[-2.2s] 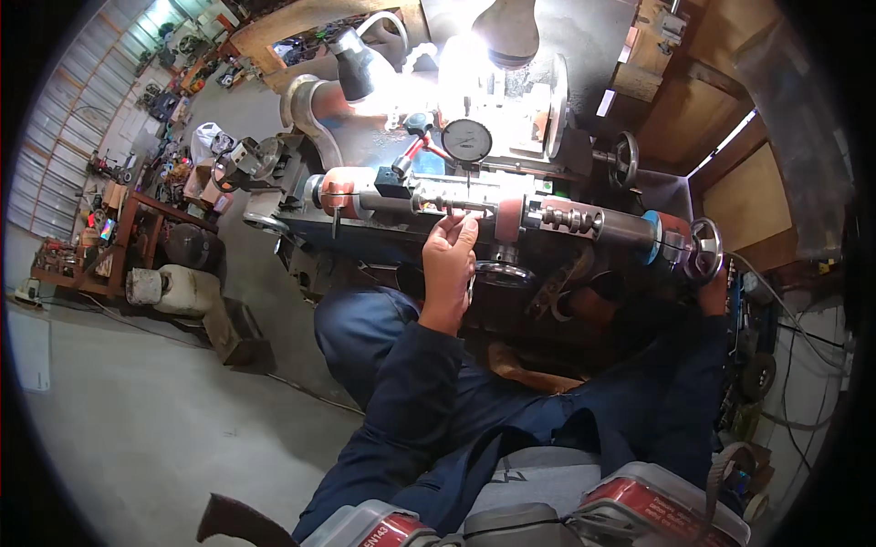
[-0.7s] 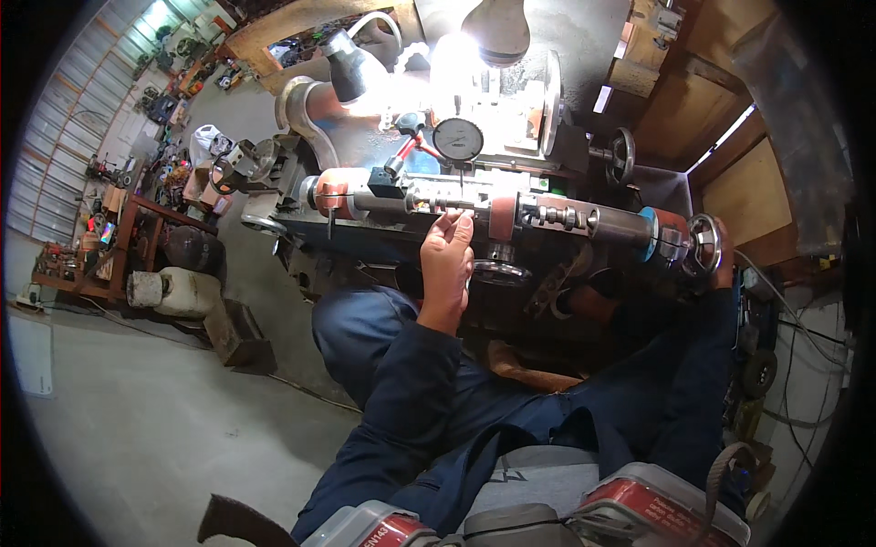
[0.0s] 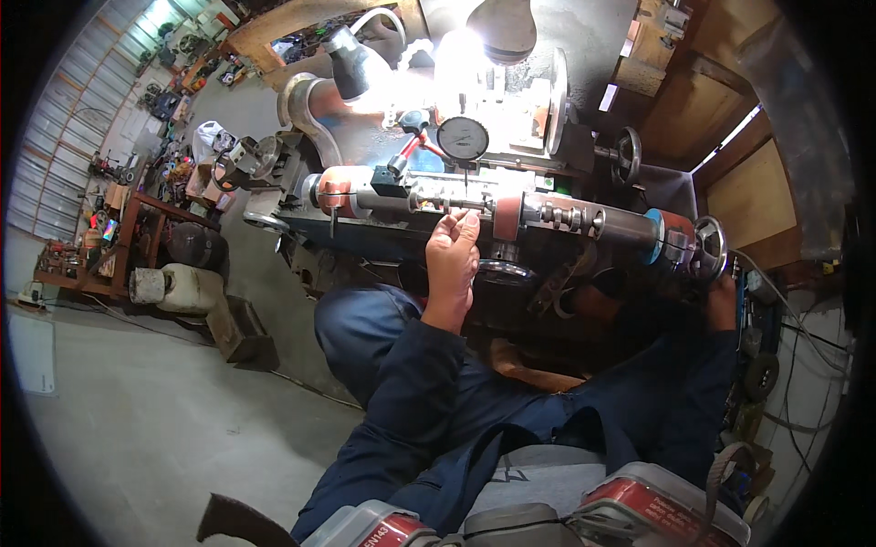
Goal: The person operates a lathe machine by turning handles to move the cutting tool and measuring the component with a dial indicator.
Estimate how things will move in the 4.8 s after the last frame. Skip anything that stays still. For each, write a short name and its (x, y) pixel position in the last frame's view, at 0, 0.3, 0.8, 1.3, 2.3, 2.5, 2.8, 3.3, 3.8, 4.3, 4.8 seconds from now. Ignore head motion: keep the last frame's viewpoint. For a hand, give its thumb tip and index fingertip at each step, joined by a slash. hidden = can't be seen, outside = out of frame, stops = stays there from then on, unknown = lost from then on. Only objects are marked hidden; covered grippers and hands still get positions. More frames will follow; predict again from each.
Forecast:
small hex key: hidden hidden hidden hidden (530, 287) (545, 290) (570, 304) (614, 309) (446, 207) (463, 207) (472, 208)
left hand: (472, 213)/(473, 210) (469, 213)/(472, 210) (470, 213)/(473, 211) (473, 216)/(473, 213) (552, 263)/(544, 270) (567, 271)/(559, 276) (598, 289)/(586, 287) (608, 317)/(625, 303) (452, 207)/(450, 202) (472, 206)/(467, 203) (478, 203)/(471, 210)
right hand: (707, 267)/(703, 264) (714, 273)/(709, 267) (733, 250)/(726, 246) (728, 216)/(721, 218) (705, 274)/(699, 268) (723, 271)/(717, 264) (737, 237)/(733, 232) (635, 291)/(632, 257) (710, 222)/(712, 203) (715, 236)/(718, 210) (714, 236)/(718, 210)

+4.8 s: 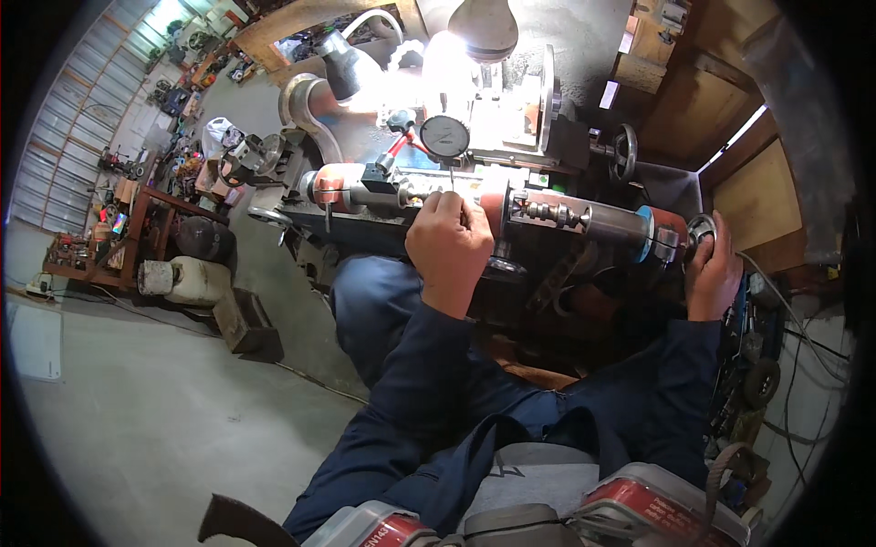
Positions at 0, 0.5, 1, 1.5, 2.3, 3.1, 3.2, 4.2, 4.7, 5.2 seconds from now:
small hex key: (461, 204) (463, 205) (464, 204) (453, 204) hidden hidden hidden hidden (440, 200) (455, 201)
left hand: (466, 198)/(460, 206) (470, 202)/(464, 207) (469, 203)/(460, 207) (464, 202)/(457, 208) (586, 334)/(582, 324) (587, 335)/(584, 323) (586, 334)/(583, 322) (599, 323)/(597, 312) (449, 197)/(452, 197) (465, 196)/(459, 199)
right hand: (711, 236)/(716, 209) (711, 233)/(716, 207) (711, 234)/(717, 207) (729, 267)/(731, 251) (702, 241)/(702, 230) (721, 218)/(713, 217) (704, 226)/(697, 225) (734, 235)/(726, 232) (714, 236)/(720, 219) (715, 245)/(724, 225)

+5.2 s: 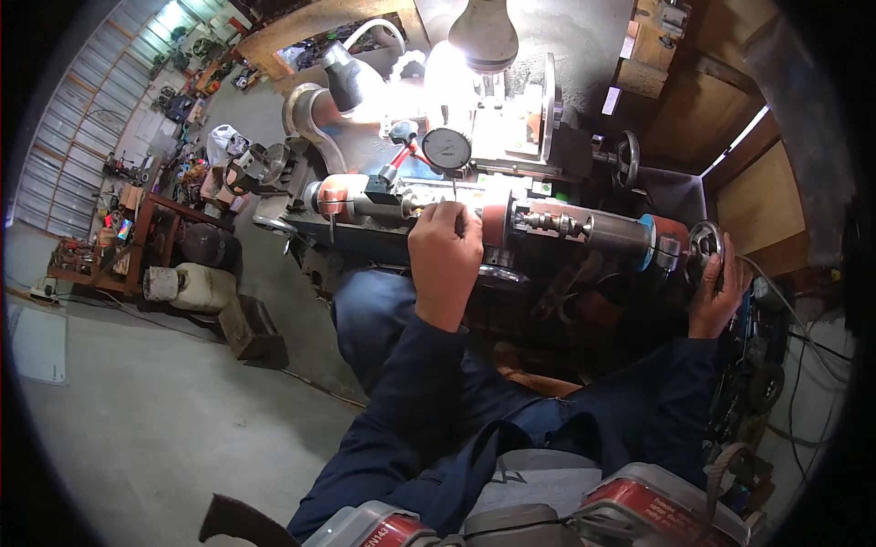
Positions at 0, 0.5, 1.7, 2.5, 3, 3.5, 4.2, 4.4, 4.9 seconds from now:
small hex key: (458, 212) (473, 213) hidden hidden hidden hidden (529, 307) stops
left hand: (468, 207)/(462, 210) (473, 206)/(464, 214) (588, 348)/(593, 340) (586, 341)/(585, 330) stops
right hand: (718, 252)/(726, 231) (718, 255)/(727, 233) (720, 229)/(715, 221) (732, 234)/(726, 230) (707, 269)/(703, 260) (737, 251)/(729, 243) (719, 224)/(711, 224) (702, 248)/(698, 244) (714, 283)/(708, 272)

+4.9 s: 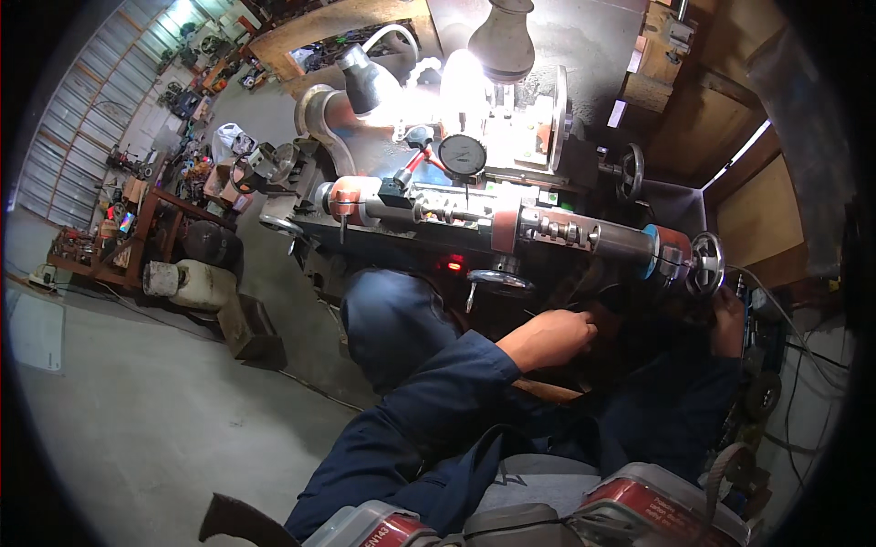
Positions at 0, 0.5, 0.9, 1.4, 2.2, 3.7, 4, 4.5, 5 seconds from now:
small hex key: (530, 313) (529, 314) (529, 313) (508, 283) (459, 215) (472, 229) (476, 223) (477, 220) (514, 270)
left hand: (581, 345)/(580, 335) (579, 346)/(580, 336) (582, 346)/(580, 338) (587, 343)/(585, 333) (467, 214)/(464, 213) (482, 216)/(473, 223) (480, 214)/(470, 221) (481, 215)/(472, 218) (498, 225)/(496, 225)
right hand: (713, 293)/(707, 282) (738, 251)/(729, 247) (736, 240)/(726, 241) (703, 252)/(696, 250) (717, 252)/(711, 253) (710, 276)/(708, 266) (710, 276)/(709, 266) (711, 275)/(706, 265) (705, 264)/(711, 251)

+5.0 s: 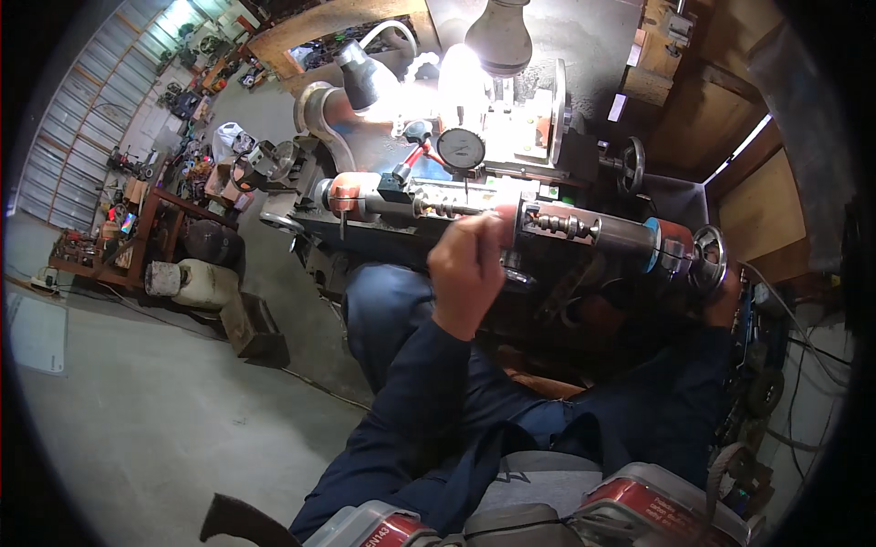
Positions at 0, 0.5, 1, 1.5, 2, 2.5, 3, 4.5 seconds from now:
small hex key: (515, 264) (544, 305) (539, 301) stops
left hand: (498, 219)/(496, 219) (596, 340)/(599, 333) (593, 332)/(596, 324) (587, 331)/(590, 324) stops
right hand: (706, 259)/(713, 245) (728, 281)/(725, 274) (722, 230)/(714, 226) (712, 283)/(706, 278) (740, 244)/(733, 238) (724, 228)/(717, 229) (698, 273)/(696, 269) (722, 225)/(713, 225)

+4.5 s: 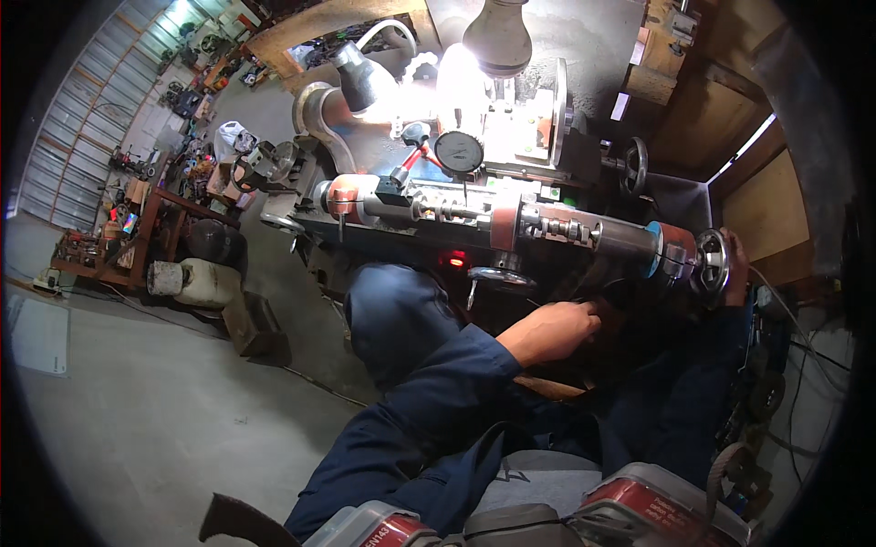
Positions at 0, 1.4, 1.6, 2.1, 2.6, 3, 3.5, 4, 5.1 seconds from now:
small hex key: (534, 302) hidden hidden (597, 308) (555, 180) (542, 192) (537, 193) (536, 187) hidden
left hand: (585, 336)/(586, 328) (587, 331)/(589, 322) (593, 329)/(596, 321) (590, 310)/(598, 301) (464, 214)/(467, 221) (480, 210)/(469, 218) (477, 209)/(469, 215) (482, 209)/(469, 216) (485, 206)/(481, 214)
right hand: (726, 228)/(716, 228) (738, 237)/(731, 236) (726, 232)/(718, 230) (604, 309)/(603, 277) (568, 185)/(562, 181) (545, 186)/(545, 188) (538, 186)/(540, 192) (541, 188)/(542, 189) (644, 175)/(652, 164)

